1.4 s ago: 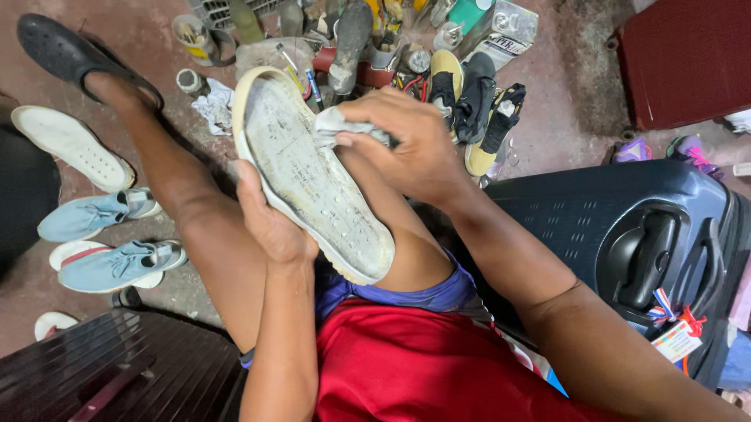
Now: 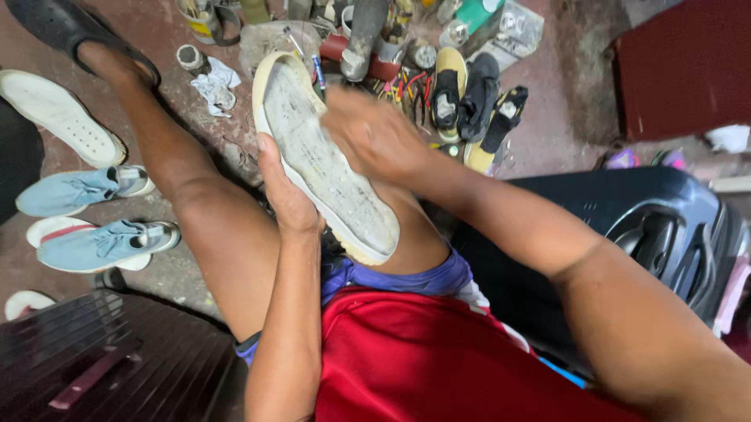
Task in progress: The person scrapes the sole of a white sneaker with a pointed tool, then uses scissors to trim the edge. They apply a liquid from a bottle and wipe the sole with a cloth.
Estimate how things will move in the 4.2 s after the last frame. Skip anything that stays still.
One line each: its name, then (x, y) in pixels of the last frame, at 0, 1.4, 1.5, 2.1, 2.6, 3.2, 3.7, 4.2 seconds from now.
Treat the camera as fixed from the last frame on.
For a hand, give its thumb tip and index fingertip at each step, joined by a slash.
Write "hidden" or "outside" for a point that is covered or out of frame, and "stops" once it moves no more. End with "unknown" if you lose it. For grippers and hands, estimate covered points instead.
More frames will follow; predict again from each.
white sneaker sole with worn inner surface: (319, 158) (316, 170) (318, 171) (294, 157) (292, 149) (294, 150) (308, 152) (291, 144)
small white wiping cloth: hidden (253, 123) (260, 136) (282, 207) (302, 190) (318, 237) (282, 169) hidden
left hand: (258, 133)/(294, 100) (248, 139)/(285, 109) (252, 141)/(287, 108) (234, 144)/(290, 104) (214, 137)/(271, 86) (223, 130)/(282, 86) (236, 131)/(291, 94) (217, 132)/(272, 81)
right hand: (326, 134)/(328, 126) (285, 150)/(286, 137) (285, 156)/(286, 145) (301, 208)/(288, 198) (330, 190)/(323, 180) (349, 247)/(329, 239) (307, 176)/(295, 166) (345, 246)/(339, 237)

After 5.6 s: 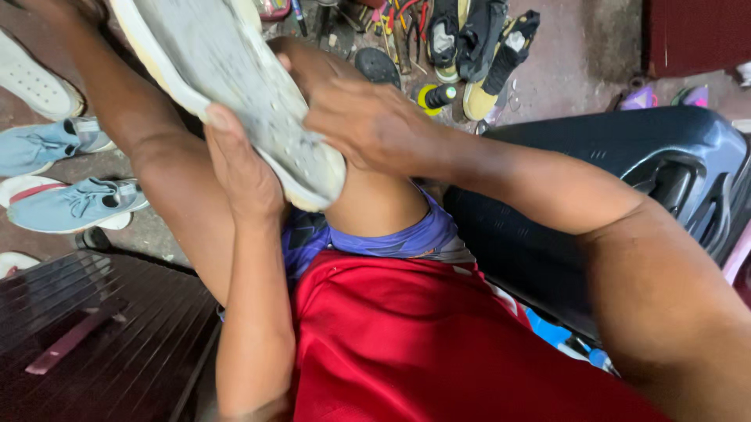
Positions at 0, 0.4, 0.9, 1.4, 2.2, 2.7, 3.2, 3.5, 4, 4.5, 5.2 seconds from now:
white sneaker sole with worn inner surface: (235, 82) (233, 69) (213, 77) (199, 94) (195, 129) (197, 118) (199, 119) (121, 124) (126, 119) (123, 93) (124, 125)
small white wiping cloth: hidden (319, 177) hidden hidden hidden (300, 196) (221, 170) (265, 95) (311, 189) stops
dark metal scissors: hidden hidden hidden hidden hidden (315, 127) (315, 127) (315, 127) (315, 127) (315, 127) (312, 157)
left hand: (209, 116)/(255, 71) (224, 129)/(229, 53) (167, 136)/(139, 77) (137, 124)/(197, 55) (107, 162)/(137, 99) (131, 158)/(173, 93) (164, 161)/(202, 96) (75, 159)/(98, 93) (66, 155)/(115, 96) (85, 124)/(126, 93) (70, 158)/(107, 101)
right hand: (323, 143)/(310, 128) (330, 176)/(318, 166) (318, 184)/(309, 174) (306, 198)/(287, 189) (222, 120)/(209, 112) (296, 207)/(283, 196) (225, 177)/(204, 155) (279, 94)/(282, 82) (307, 165)/(305, 143) (305, 145)/(303, 118) (306, 158)/(307, 148)

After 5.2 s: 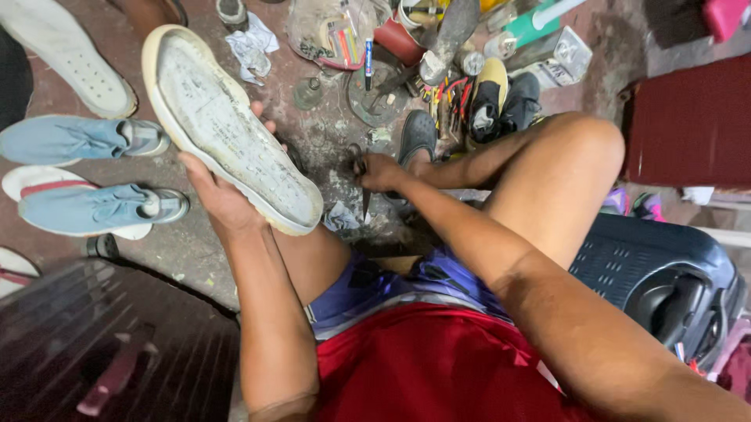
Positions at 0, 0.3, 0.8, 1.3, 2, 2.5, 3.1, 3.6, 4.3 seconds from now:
white sneaker sole with worn inner surface: (229, 131) (251, 148) (439, 187) (434, 160) (449, 141) stops
dark metal scissors: (364, 185) (398, 124) (728, 153) (575, 172) (553, 149) (548, 154) (519, 157) (507, 150) (503, 148)
left hand: (172, 158)/(214, 99) (175, 180)/(222, 101) (375, 190)/(446, 116) (415, 143)/(441, 114) (443, 132)/(448, 106) (447, 132)/(449, 100) (449, 133)/(447, 95) (449, 133)/(448, 105) (447, 139)/(442, 101)
right hand: (356, 183)/(357, 172) (386, 113)/(384, 94) (644, 164)/(669, 132) (491, 170)/(509, 147) (470, 151)/(481, 130) (467, 148)/(476, 128) (467, 146)/(470, 124) (470, 143)/(472, 118) (465, 149)/(467, 122)

